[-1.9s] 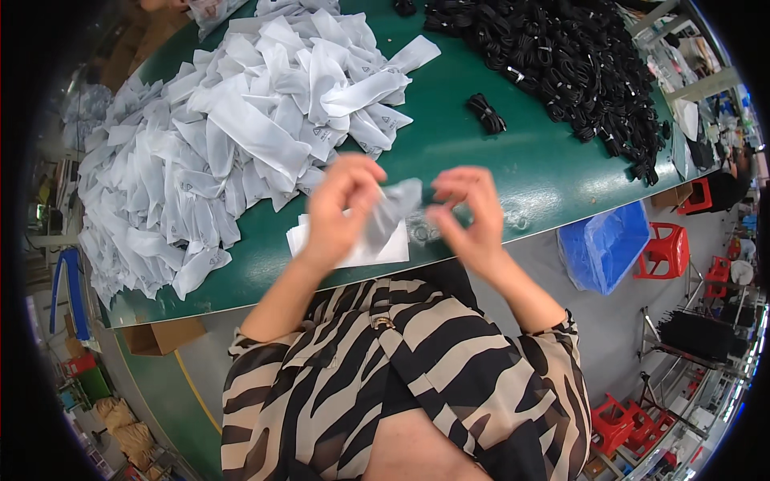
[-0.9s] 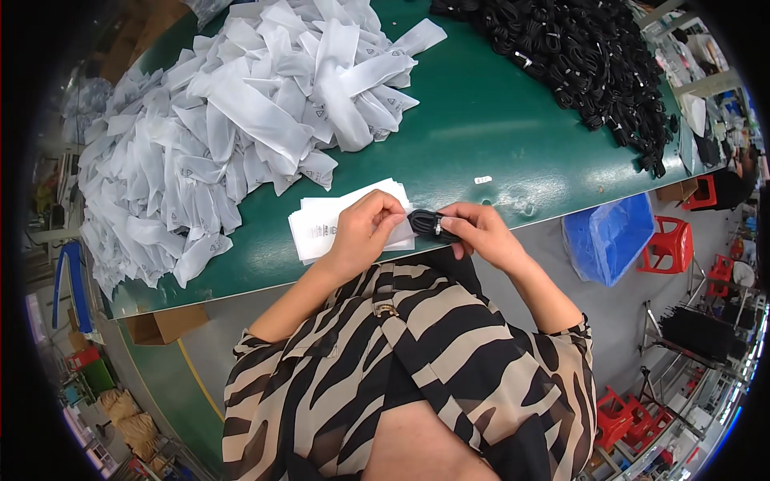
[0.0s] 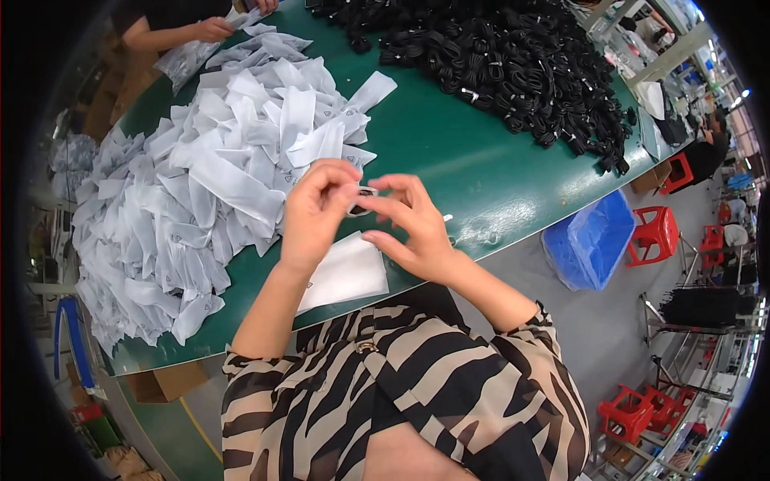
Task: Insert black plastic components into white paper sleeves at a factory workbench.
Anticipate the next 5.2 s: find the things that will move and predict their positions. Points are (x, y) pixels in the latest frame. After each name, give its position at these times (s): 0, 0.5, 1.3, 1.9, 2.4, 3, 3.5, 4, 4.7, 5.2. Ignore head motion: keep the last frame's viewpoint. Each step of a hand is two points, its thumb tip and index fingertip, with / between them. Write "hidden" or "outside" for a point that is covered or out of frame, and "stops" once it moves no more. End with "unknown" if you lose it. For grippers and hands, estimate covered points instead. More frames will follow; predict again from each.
white translucent sleeve: (356, 202) (319, 157) hidden hidden hidden hidden hidden hidden hidden hidden
coiled black cable: hidden hidden hidden hidden (444, 147) (409, 259) (403, 269) (403, 273) (415, 251) (397, 257)
white translucent sleeve: (344, 272) (344, 272) (344, 272) (344, 272) (344, 272) (309, 279) (309, 279) (315, 266) stops
left hand: (352, 187)/(351, 190) (322, 199)/(313, 157) (330, 168)/(326, 125) (343, 213)/(337, 174) (348, 272)/(339, 254) (364, 262)/(362, 262) (367, 265)/(364, 264) (367, 265)/(367, 264) (357, 256)/(357, 254) (357, 254)/(355, 254)
right hand: (372, 229)/(363, 207) (349, 128)/(365, 103) (408, 46)/(428, 28) (418, 131)/(414, 99) (436, 160)/(450, 154) (435, 262)/(431, 256) (428, 270)/(420, 261) (420, 259)/(417, 273) (426, 258)/(426, 243) (410, 267)/(408, 250)

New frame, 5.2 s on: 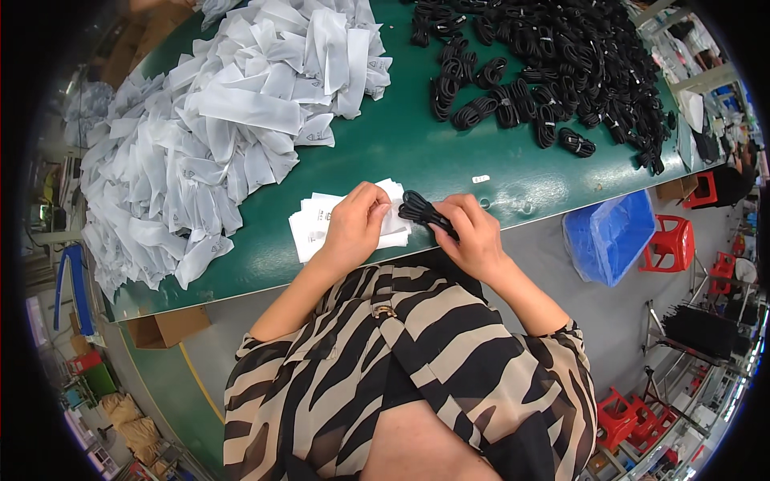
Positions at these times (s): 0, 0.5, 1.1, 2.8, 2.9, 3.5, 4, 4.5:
coiled black cable: (427, 213) (423, 227) (423, 233) hidden hidden hidden hidden hidden
white translucent sleeve: (336, 215) (346, 202) (348, 201) (310, 80) (302, 89) (359, 127) stops
coiled black cable: hidden hidden hidden (453, 67) (454, 71) (437, 196) (433, 229) (418, 220)
white translucent sleeve: hidden hidden hidden (349, 223) (349, 223) (331, 225) (332, 228) (384, 227)
left hand: (384, 204)/(382, 204) (396, 214)/(394, 214) (400, 220)/(399, 216) (336, 112)/(319, 93) (322, 102)/(298, 81) (390, 220)/(385, 216) (395, 225)/(393, 222) (392, 213)/(388, 210)
right hand: (438, 226)/(440, 206) (433, 239)/(428, 215) (428, 232)/(429, 228) (442, 82)/(457, 83) (440, 83)/(459, 77) (453, 204)/(447, 182) (438, 220)/(427, 220) (421, 236)/(415, 216)

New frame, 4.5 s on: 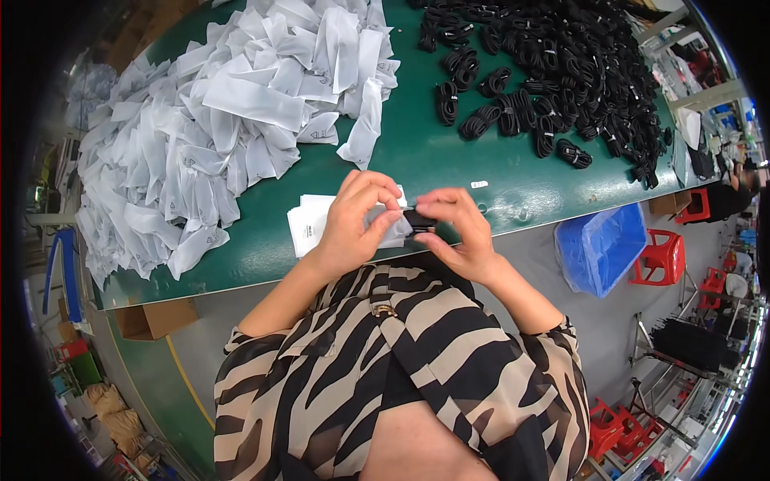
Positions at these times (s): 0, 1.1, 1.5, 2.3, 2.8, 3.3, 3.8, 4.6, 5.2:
white translucent sleeve: (383, 226) (315, 100) (315, 100) (315, 100) hidden hidden hidden hidden hidden
coiled black cable: (479, 121) (423, 229) (427, 229) (401, 176) hidden hidden hidden hidden hidden
white translucent sleeve: hidden (328, 224) (329, 223) (383, 187) (326, 93) (332, 92) (332, 92) hidden hidden
coiled black cable: (446, 102) (446, 102) (446, 102) (446, 102) (446, 102) (440, 161) (416, 225) hidden hidden
white translucent sleeve: hidden hidden hidden (354, 225) (354, 225) (329, 223) (326, 224) (368, 119) (385, 133)
coiled black cable: (509, 117) (509, 117) (509, 117) (509, 117) (509, 117) (509, 117) (509, 117) (510, 114) (466, 166)
left hand: (392, 213)/(389, 209) (386, 221)/(383, 218) (394, 225)/(391, 220) (386, 171)/(383, 171) (281, 79)/(277, 71) (396, 232)/(393, 224) (389, 221)/(386, 219) (343, 115)/(345, 117) (385, 219)/(381, 202)
right hand: (419, 237)/(415, 217) (440, 222)/(432, 218) (433, 232)/(423, 217) (410, 200)/(408, 171) (458, 102)/(430, 83) (448, 157)/(442, 148) (430, 235)/(422, 212) (499, 120)/(515, 111) (469, 179)/(477, 162)

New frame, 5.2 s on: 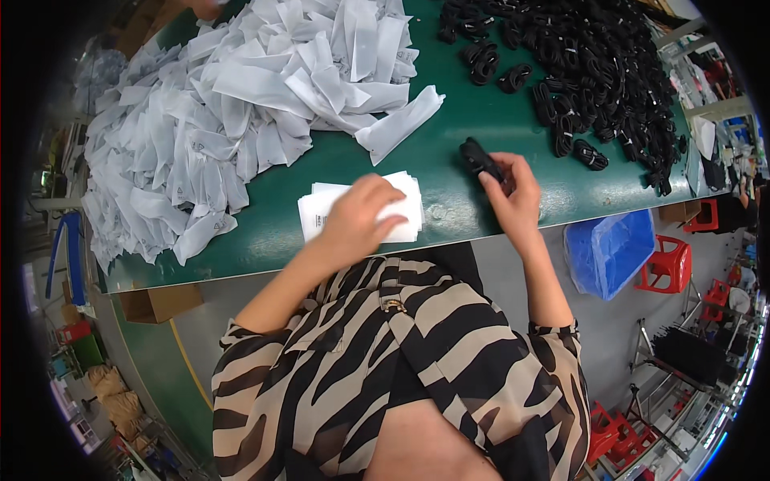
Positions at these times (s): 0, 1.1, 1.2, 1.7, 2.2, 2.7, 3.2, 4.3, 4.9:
coiled black cable: (482, 161) (443, 236) (441, 244) (436, 220) hidden hidden hidden hidden hidden
white translucent sleeve: (337, 212) (341, 219) (341, 220) (392, 223) (335, 94) hidden hidden hidden hidden
coiled black cable: hidden hidden hidden hidden hidden hidden (486, 109) (464, 165) (452, 169)
thin black tie strip: hidden hidden hidden hidden hidden hidden (451, 98) hidden (433, 136)
left hand: (398, 211)/(394, 194) (410, 230)/(410, 226) (410, 233)/(412, 229) (411, 219)/(406, 214) (341, 104)/(332, 65) (405, 121)/(414, 100) (408, 86)/(418, 61) (450, 191)/(444, 176) (433, 168)/(441, 154)
right hand: (484, 174)/(493, 158) (448, 222)/(448, 235) (446, 226)/(445, 240) (427, 228)/(438, 207) (481, 124)/(489, 106) (475, 75)/(481, 52) (488, 121)/(488, 98) (467, 177)/(473, 152) (469, 170)/(481, 151)

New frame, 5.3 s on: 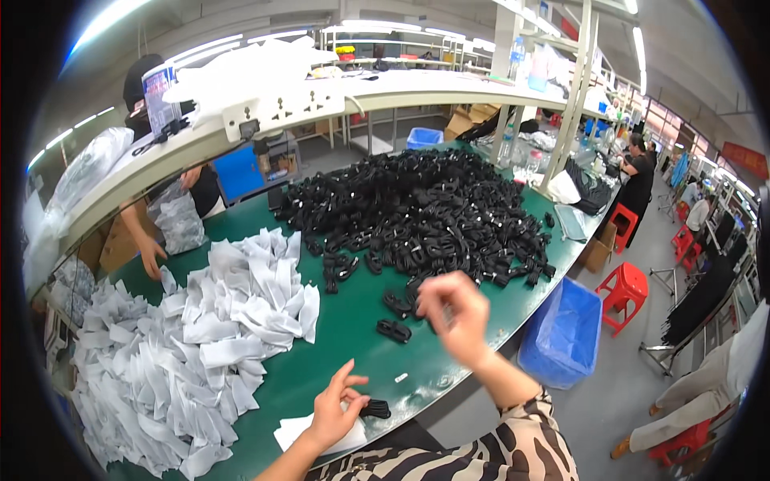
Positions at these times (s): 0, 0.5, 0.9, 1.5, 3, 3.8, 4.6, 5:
white translucent sleeve: (308, 434) (308, 434) (308, 434) (305, 434) (307, 389) (273, 361) stops
thin black tie strip: (400, 221) (462, 66) hidden hidden hidden hidden hidden hidden
coiled black cable: (393, 331) (393, 331) (393, 331) (393, 331) (393, 331) (379, 411) (385, 400) (381, 425)
white translucent sleeve: hidden hidden hidden hidden (322, 429) (308, 430) (307, 420) (310, 413)
left hand: (363, 399)/(352, 363) (332, 408)/(330, 391) (320, 411)/(320, 404) (357, 427)/(353, 421) (277, 376)/(278, 372) (351, 418)/(349, 418) stops
right hand: (431, 297)/(429, 293) (464, 84)/(466, 59) (405, 338)/(408, 329) (379, 402)/(373, 386) (382, 358)/(383, 347) (389, 411)/(381, 404) (392, 405)/(388, 399) (385, 427)/(380, 418)

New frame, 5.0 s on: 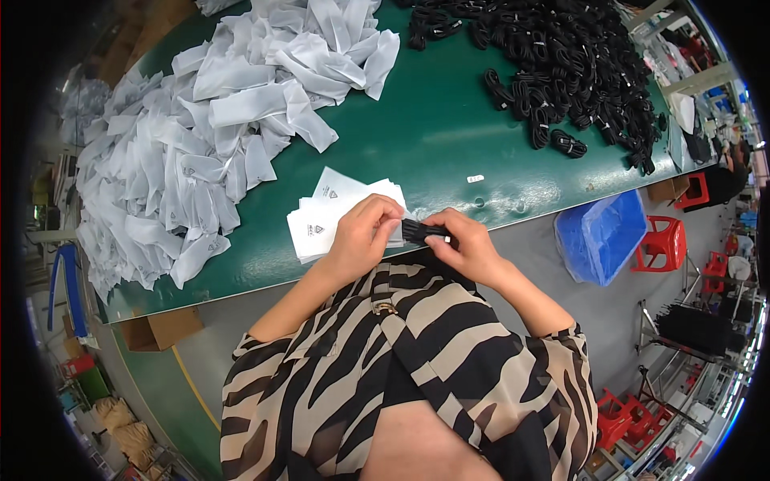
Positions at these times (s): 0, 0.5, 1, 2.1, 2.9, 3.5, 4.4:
coiled black cable: (426, 233) (422, 215) (389, 163) hidden hidden hidden hidden
white translucent sleeve: (344, 197) (340, 185) (387, 170) (313, 126) stops
coiled black cable: hidden hidden hidden (432, 210) (423, 226) hidden hidden
white translucent sleeve: hidden hidden (365, 226) (328, 225) (335, 216) (335, 69) (297, 75)
coiled black cable: (497, 89) (497, 89) (497, 89) (497, 89) (497, 89) (499, 84) (442, 203)
white translucent sleeve: hidden hidden hidden hidden hidden (349, 217) (329, 225)
left hand: (394, 220)/(392, 218) (391, 214)/(387, 211) (360, 155)/(362, 155) (385, 215)/(382, 214) (398, 220)/(398, 217) (321, 72)/(330, 63) (398, 224)/(393, 219)
right hand: (430, 239)/(428, 224) (412, 231)/(418, 211) (406, 196)/(408, 171) (444, 221)/(443, 200) (418, 221)/(422, 218) (486, 102)/(501, 86) (446, 208)/(447, 190)

